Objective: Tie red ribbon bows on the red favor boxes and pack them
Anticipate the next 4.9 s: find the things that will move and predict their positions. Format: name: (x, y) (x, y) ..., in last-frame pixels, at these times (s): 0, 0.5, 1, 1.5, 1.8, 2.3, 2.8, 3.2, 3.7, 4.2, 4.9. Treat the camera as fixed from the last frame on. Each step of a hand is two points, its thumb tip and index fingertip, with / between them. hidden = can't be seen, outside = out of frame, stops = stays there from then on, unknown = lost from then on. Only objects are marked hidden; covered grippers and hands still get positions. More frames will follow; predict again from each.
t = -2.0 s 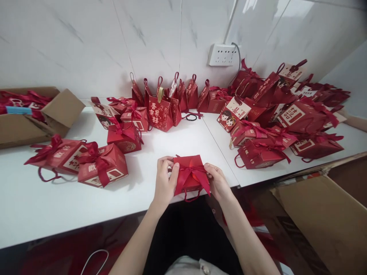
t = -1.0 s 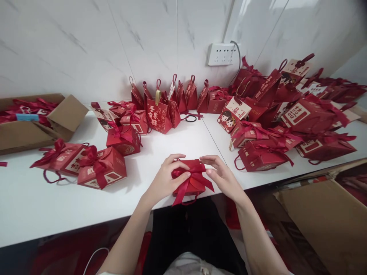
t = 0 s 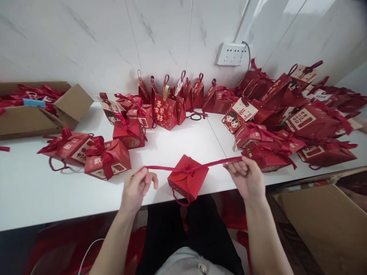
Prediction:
plain-topped red favor box with ribbon: (188, 177) (191, 171) (191, 172) (188, 171) (190, 172) (189, 173) (193, 181) (192, 182) (192, 184) (192, 182) (190, 180)
left hand: (147, 167)/(148, 185) (120, 157)/(118, 174) (180, 161)/(177, 168) (177, 163)/(170, 173) (177, 165)/(170, 174) (174, 166)/(167, 175) (180, 174)/(180, 175) (177, 176)/(178, 175) (189, 173)/(187, 180) (190, 160)/(189, 163) (189, 166)/(191, 175)
right hand: (240, 156)/(246, 174) (271, 157)/(281, 176) (202, 165)/(204, 170) (200, 170)/(206, 176) (206, 163)/(210, 177) (208, 169)/(214, 177) (194, 171)/(190, 173) (195, 167)/(193, 164) (194, 169)/(188, 168) (193, 170)/(189, 171) (194, 168)/(193, 170)

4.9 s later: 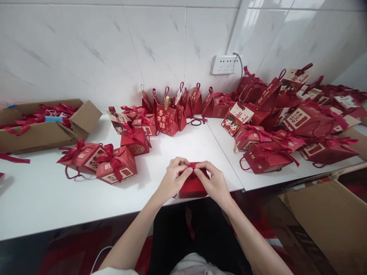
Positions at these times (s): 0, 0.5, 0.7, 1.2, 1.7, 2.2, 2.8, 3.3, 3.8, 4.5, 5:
plain-topped red favor box with ribbon: (193, 181) (192, 183) (192, 182) (193, 179) (192, 181) (191, 180) (191, 179) (192, 178) (192, 177) (191, 171) (190, 174)
left hand: (191, 168)/(194, 177) (190, 167)/(192, 179) (190, 168)/(192, 180) (182, 174)/(182, 177) (179, 179)/(180, 184) (180, 176)/(180, 185) (177, 175)/(177, 183) (175, 174)/(177, 183) (180, 176)/(177, 173) (169, 156)/(168, 157) (176, 169)/(175, 173)
right hand: (196, 169)/(194, 172) (196, 174)/(197, 174) (197, 175)/(197, 177) (205, 174)/(202, 177) (210, 180)/(210, 184) (199, 173)/(208, 188) (205, 169)/(211, 182) (207, 169)/(212, 181) (216, 167)/(214, 180) (221, 175)/(217, 178) (199, 190)/(209, 167)

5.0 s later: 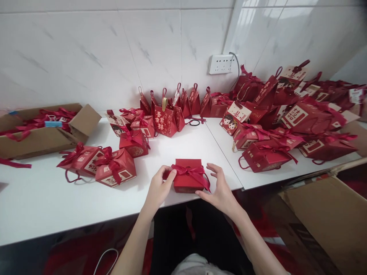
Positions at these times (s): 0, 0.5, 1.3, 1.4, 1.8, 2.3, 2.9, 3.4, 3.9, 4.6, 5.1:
plain-topped red favor box with ribbon: (189, 175) (188, 174) (192, 175) (191, 175) (192, 176) (192, 176) (191, 176) (191, 176) (199, 175) (228, 174) (257, 177)
left hand: (175, 170)/(174, 174) (182, 193)/(178, 206) (179, 167)/(177, 171) (183, 168)/(179, 172) (189, 165)/(183, 168) (185, 161)/(182, 163) (181, 165)/(180, 168) (172, 167)/(171, 171) (185, 165)/(182, 170) (221, 182)/(223, 184) (217, 153)/(210, 163)
right hand: (197, 190)/(207, 167) (192, 189)/(202, 158) (195, 189)/(204, 159) (195, 189)/(203, 159) (196, 189)/(203, 161) (196, 190)/(202, 160) (195, 190)/(201, 160) (196, 190)/(203, 160) (206, 191)/(215, 160) (226, 192)/(252, 164) (253, 195)/(287, 166)

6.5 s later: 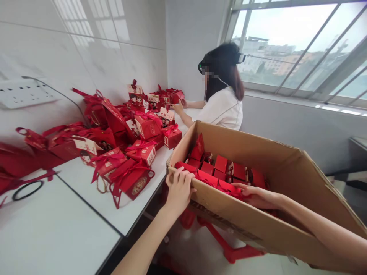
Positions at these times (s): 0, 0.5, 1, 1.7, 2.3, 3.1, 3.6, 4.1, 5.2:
left hand: (191, 186)/(196, 178) (187, 230)/(181, 196) unknown

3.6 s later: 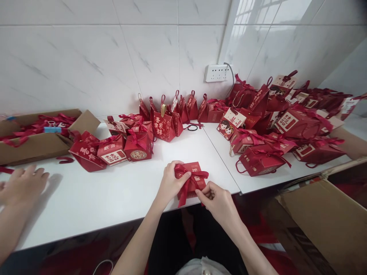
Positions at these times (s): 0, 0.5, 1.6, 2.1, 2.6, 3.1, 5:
red favor box with cream label and bow: (190, 180) (190, 181) (189, 180) (191, 180) (229, 177) (346, 197) hidden
left hand: (188, 172)/(184, 166) (178, 166)/(173, 175) (174, 168)/(172, 171) (173, 170)/(175, 172) (238, 191)/(242, 191) (364, 216)/outside outside/(364, 226)
right hand: (196, 192)/(205, 201) (203, 166)/(212, 179) (211, 171)/(205, 167) (198, 195)/(203, 160) (231, 195)/(257, 165) (339, 217)/outside unknown

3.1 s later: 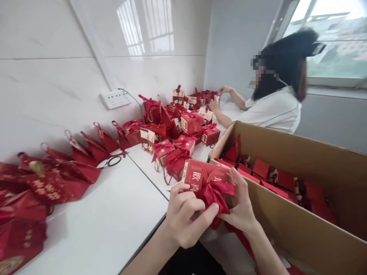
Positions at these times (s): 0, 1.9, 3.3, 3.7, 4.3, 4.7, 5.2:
left hand: (207, 204)/(216, 205) (247, 174)/(245, 178) (234, 196)/(240, 183) (171, 211)/(184, 203) (208, 251)/(211, 238) outside outside/(140, 265)

